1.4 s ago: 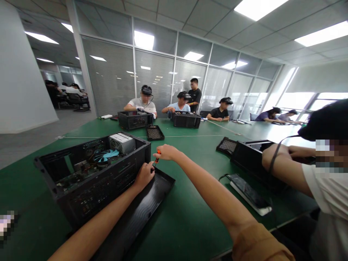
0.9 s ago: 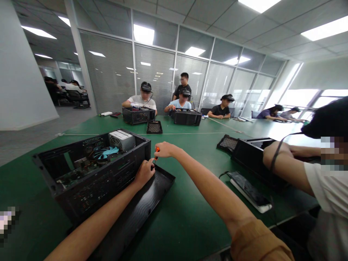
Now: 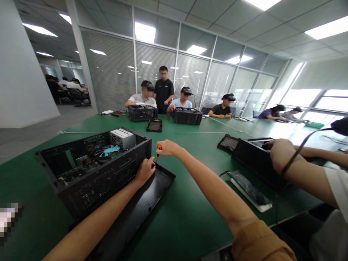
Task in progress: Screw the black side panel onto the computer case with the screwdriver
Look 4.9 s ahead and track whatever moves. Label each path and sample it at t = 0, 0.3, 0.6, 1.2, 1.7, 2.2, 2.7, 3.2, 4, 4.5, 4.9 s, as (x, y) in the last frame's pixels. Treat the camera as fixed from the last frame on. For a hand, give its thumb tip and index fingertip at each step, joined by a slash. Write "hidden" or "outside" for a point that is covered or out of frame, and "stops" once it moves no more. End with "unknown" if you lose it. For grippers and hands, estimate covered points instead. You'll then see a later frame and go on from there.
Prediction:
orange-handled screwdriver: (158, 154) (157, 154) (157, 153) (158, 154) (159, 153) (159, 154) (159, 154) (159, 154) (176, 210) (151, 185) (146, 160)
black computer case with teal fan: (98, 168) (98, 168) (98, 168) (98, 168) (98, 168) (98, 168) (98, 168) (98, 168) (100, 168) (107, 149) (113, 134)
solid black side panel: (138, 207) (138, 207) (137, 208) (138, 207) (138, 208) (138, 208) (138, 209) (138, 209) (122, 224) (117, 184) (122, 156)
left hand: (153, 167)/(156, 160) (153, 167)/(156, 159) (153, 166)/(156, 155) (153, 166)/(156, 156) (154, 166)/(155, 166) (154, 165)/(153, 170) (156, 167)/(154, 166) (155, 166)/(155, 166) (71, 179)/(80, 173) (73, 149)/(78, 146) (90, 131)/(92, 129)
right hand: (158, 151)/(158, 149) (157, 151)/(158, 149) (154, 148)/(159, 148) (155, 150)/(159, 149) (156, 149)/(160, 149) (157, 150)/(160, 150) (157, 149)/(160, 149) (156, 150)/(161, 149) (150, 226)/(151, 217) (130, 191)/(133, 188) (130, 161)/(132, 160)

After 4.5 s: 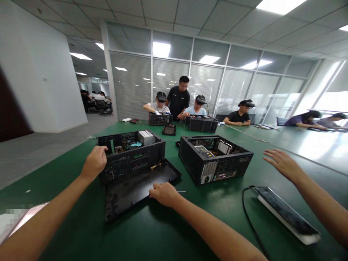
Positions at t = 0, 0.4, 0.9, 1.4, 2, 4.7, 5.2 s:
orange-handled screwdriver: (170, 193) (163, 166) (161, 153) (158, 154) (229, 159) (210, 192) (199, 230)
black computer case with teal fan: (130, 154) (134, 140) (135, 133) (136, 132) stops
solid black side panel: (140, 188) (142, 161) (142, 147) (144, 144) (162, 143) stops
perforated black panel: (178, 144) (178, 144) (178, 144) (178, 144) (178, 144) (190, 177) (187, 205)
left hand: (105, 152)/(108, 150) (116, 137)/(118, 135) (123, 129)/(123, 128) unknown
right hand: (150, 197)/(153, 194) (149, 166)/(151, 165) (149, 151)/(150, 151) (150, 151)/(150, 148) (226, 158)/(224, 155) (189, 195)/(192, 192) (171, 223)/(175, 222)

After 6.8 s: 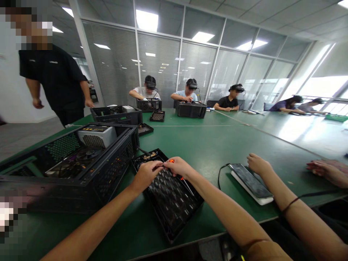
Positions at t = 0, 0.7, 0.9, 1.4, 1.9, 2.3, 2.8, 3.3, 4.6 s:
orange-handled screwdriver: (174, 165) (172, 152) (169, 138) (167, 136) (162, 136) (160, 137) stops
left hand: (164, 169)/(165, 167) (155, 153)/(155, 154) stops
right hand: (164, 165)/(165, 169) (168, 141)/(168, 143) (166, 132)/(167, 133) (167, 130)/(167, 129) (161, 132)/(162, 131) (159, 132)/(160, 130) (158, 133)/(156, 129) (156, 133)/(155, 130) (154, 132)/(156, 130)

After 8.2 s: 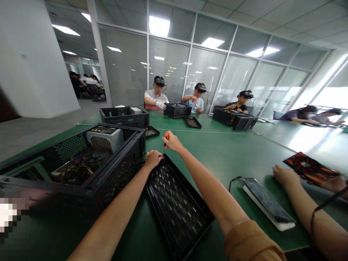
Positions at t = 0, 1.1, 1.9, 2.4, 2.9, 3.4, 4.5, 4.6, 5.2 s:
orange-handled screwdriver: (166, 141) (167, 144) (177, 140) (189, 173) (210, 255) (186, 228) (169, 152) (168, 149) (164, 145)
black computer case with vented sides: (83, 170) (83, 170) (83, 170) (83, 170) (81, 169) (92, 159) (119, 126) (120, 125) (123, 119)
perforated black panel: (176, 204) (175, 204) (175, 201) (176, 220) (170, 208) (166, 191) (160, 137) (160, 136) (157, 130)
left hand: (163, 158)/(163, 158) (163, 157)/(163, 158) (163, 157)/(164, 157) (153, 198)/(155, 198) (59, 187)/(66, 180) (80, 159)/(85, 157) (121, 119)/(121, 119) (122, 118)/(123, 117) (127, 113)/(127, 113)
right hand: (163, 139)/(164, 137) (162, 140)/(166, 141) (173, 135)/(176, 139) (181, 173)/(183, 174) outside/(191, 249) (171, 244)/(177, 233) (157, 150)/(160, 150) (156, 147)/(159, 147) (157, 141)/(157, 136)

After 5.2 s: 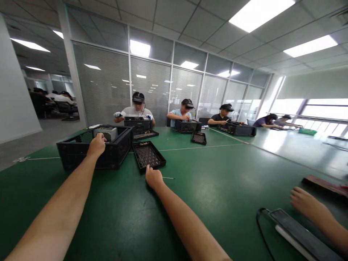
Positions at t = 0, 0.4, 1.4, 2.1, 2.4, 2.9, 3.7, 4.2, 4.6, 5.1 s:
orange-handled screwdriver: (160, 178) (172, 194) outside outside outside outside outside outside stops
left hand: (105, 139)/(105, 139) (114, 168)/(115, 167) outside outside outside outside outside outside outside outside
right hand: (150, 174)/(149, 166) (159, 194)/(158, 192) outside outside outside outside outside outside outside outside

